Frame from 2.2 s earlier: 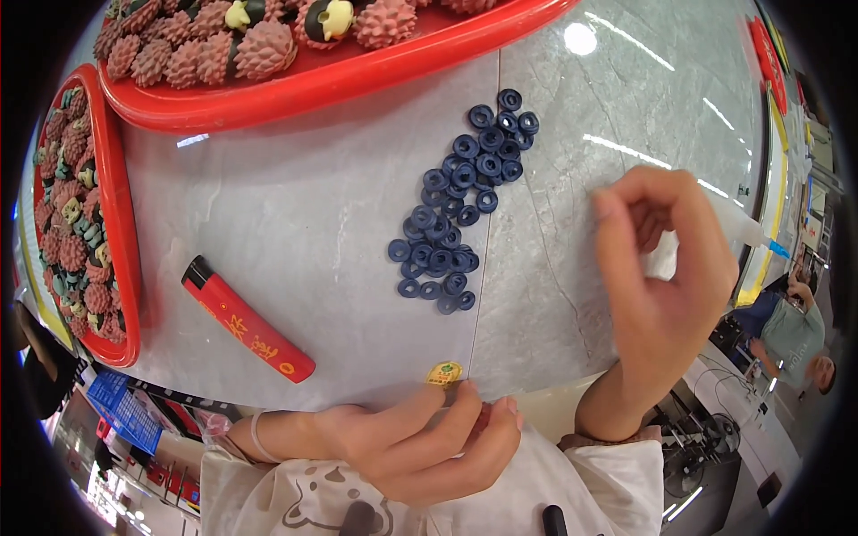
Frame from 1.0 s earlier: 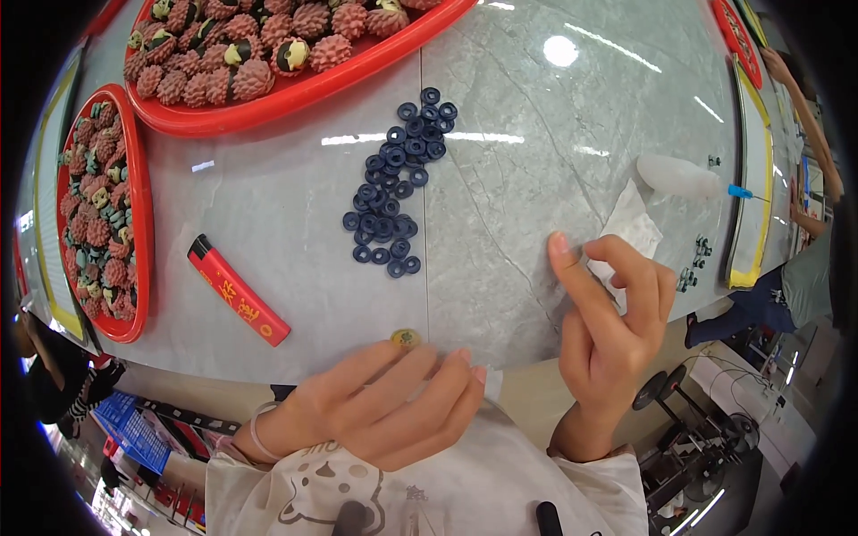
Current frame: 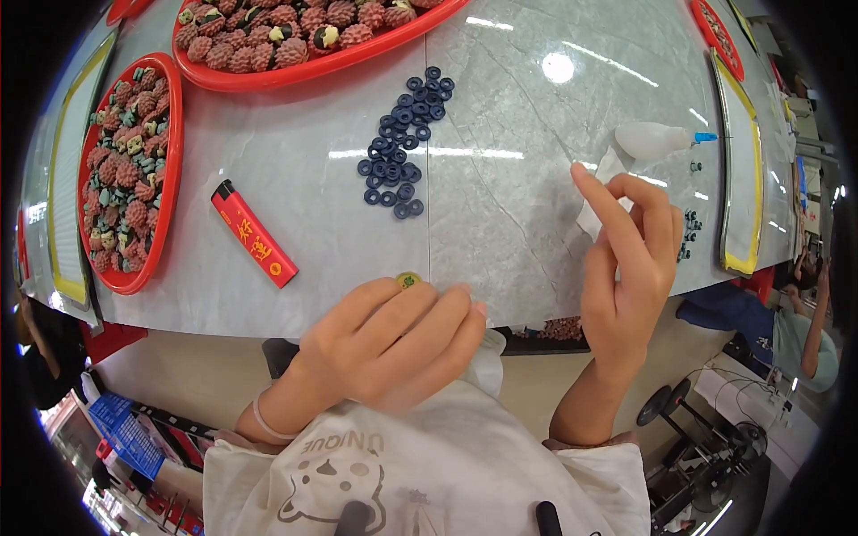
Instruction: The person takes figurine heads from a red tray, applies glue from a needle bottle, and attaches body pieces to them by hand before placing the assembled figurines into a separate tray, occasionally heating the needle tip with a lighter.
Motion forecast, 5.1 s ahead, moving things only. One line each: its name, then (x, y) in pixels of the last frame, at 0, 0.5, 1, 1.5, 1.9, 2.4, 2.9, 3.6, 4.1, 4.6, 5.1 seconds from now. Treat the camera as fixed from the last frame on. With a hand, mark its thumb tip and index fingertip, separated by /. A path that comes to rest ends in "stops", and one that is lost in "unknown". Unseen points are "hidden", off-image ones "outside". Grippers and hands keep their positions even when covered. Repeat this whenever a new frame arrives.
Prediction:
glue bottle with blue needle tip: (654, 139) (654, 139) (654, 139) (654, 139) (654, 139) (654, 139) (648, 138) (601, 222) (618, 259) (635, 283) (618, 366)
right hand: (608, 246)/(578, 186) (592, 282)/(564, 232) (623, 348)/(605, 323) (581, 319)/(553, 285) (614, 360)/(604, 351) (661, 292)/(661, 289) (658, 154)/(669, 124) (639, 252)/(598, 195) (654, 302)/(629, 218) (712, 366)/(678, 238) (605, 471)/(695, 327)

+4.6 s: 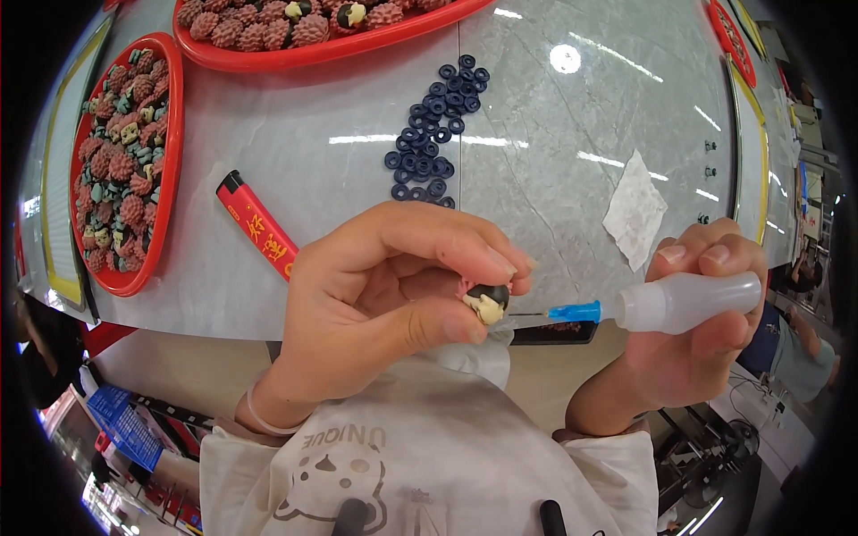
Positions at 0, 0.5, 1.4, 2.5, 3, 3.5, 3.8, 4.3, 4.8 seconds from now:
glue bottle with blue needle tip: (681, 303) (661, 381) (578, 162) (585, 165) stops
pink-capped figurine head: hidden hidden hidden hidden hidden (489, 371) (466, 345) hidden hidden
small blue-grey figurine body: (711, 172) (711, 172) (711, 172) (542, 361) (513, 374) (518, 373) (475, 358) hidden hidden
right hand: (737, 380)/(712, 256) (640, 476)/(724, 343) (568, 188)/(586, 140) (538, 379)/(568, 331) (487, 405)/(547, 377) (495, 381)/(544, 368) (456, 390)/(496, 354) (609, 398)/(577, 295) (622, 302)/(619, 275)

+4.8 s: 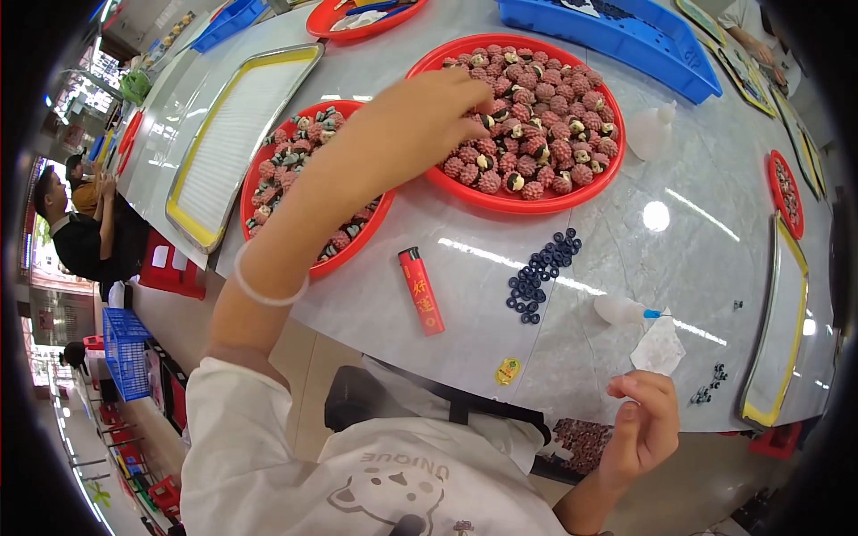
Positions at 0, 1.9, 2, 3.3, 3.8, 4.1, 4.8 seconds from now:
glue bottle with blue needle tip: (621, 310) (632, 400) (631, 401) (629, 320) stops
small blue-grey figurine body: hidden hidden hidden hidden hidden (601, 405) (572, 390)
right hand: (626, 400)/(628, 382) (618, 455)/(670, 383) (607, 461)/(670, 389) (675, 341)/(697, 313) (726, 373)/(728, 361) (616, 420)/(614, 395) (550, 411)/(593, 387)

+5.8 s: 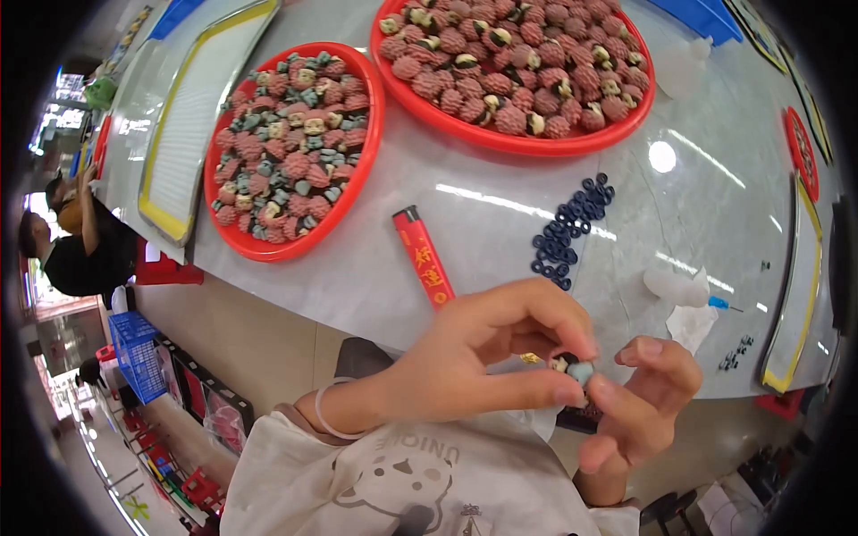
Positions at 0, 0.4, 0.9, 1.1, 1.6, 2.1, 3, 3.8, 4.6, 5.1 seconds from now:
glue bottle with blue needle tip: (674, 288) (674, 288) (674, 288) (680, 282) (697, 310) (716, 313) (730, 323) (717, 364) (718, 404) (664, 274)
pink-capped figurine head: hidden hidden hidden hidden hidden hidden (510, 209) (570, 349) (569, 351) (527, 334)
right hand: (575, 470)/(601, 383) (660, 407)/(655, 353) (712, 329)/(733, 302) (665, 294)/(690, 254) (704, 319)/(721, 271) (726, 331)/(724, 280) (752, 347)/(735, 293) (739, 411)/(736, 328) (686, 501)/(733, 400) (651, 285)/(695, 261)

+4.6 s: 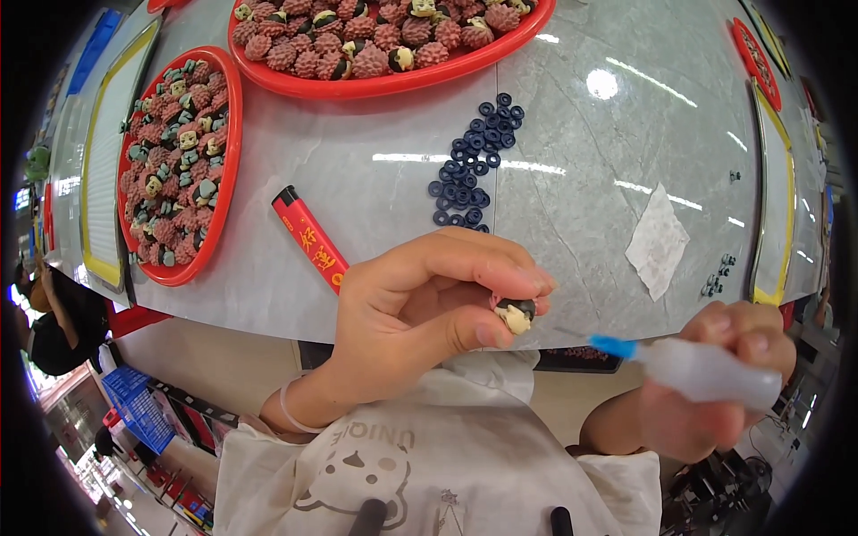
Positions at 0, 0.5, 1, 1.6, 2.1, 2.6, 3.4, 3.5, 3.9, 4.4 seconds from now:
glue bottle with blue needle tip: (704, 371) (621, 206) (628, 223) stops
pink-capped figurine head: (513, 312) (451, 304) (480, 303) (512, 324) (523, 334) (521, 336) (527, 323) (526, 323) (538, 342) (580, 326)
small blue-grey figurine body: (735, 176) (735, 176) hidden hidden (565, 338) (548, 339) (550, 324) (548, 326) (560, 361) (561, 349)
left hand: (515, 314)/(518, 286) (524, 376)/(535, 347) (530, 382)/(541, 349) (524, 352)/(528, 310) (521, 346)/(526, 301) (517, 342)/(522, 299) unknown
right hand: (673, 492)/(724, 362) (599, 220)/(649, 185) (734, 178)/(740, 164) (616, 341)/(641, 317) (543, 365)/(595, 322) (537, 351)/(571, 329) (521, 349)/(572, 334) (523, 351)/(570, 336) (537, 421)/(570, 336) (516, 388)/(588, 291)

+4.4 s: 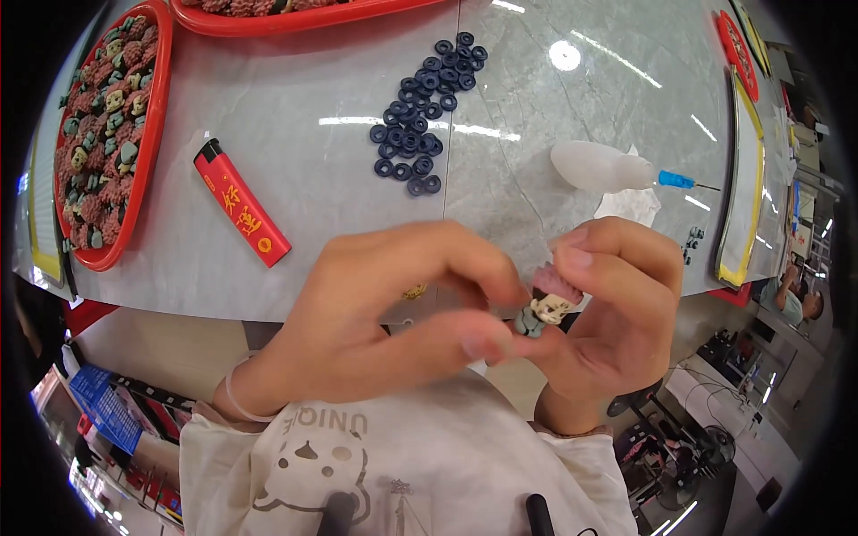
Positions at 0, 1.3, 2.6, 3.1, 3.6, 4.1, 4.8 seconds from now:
pink-capped figurine head: (554, 296) (524, 307) (494, 285) (509, 271) (502, 292) (518, 305) (520, 303)
small blue-grey figurine body: (530, 323) (511, 341) (477, 339) (485, 324) (482, 345) (493, 352) (501, 344)
right hand: (477, 370)/(565, 254) (512, 331)/(547, 303) (513, 306)/(531, 286) (519, 304)/(544, 273) (505, 314)/(539, 287) (519, 328)/(554, 293) (517, 324)/(554, 291)

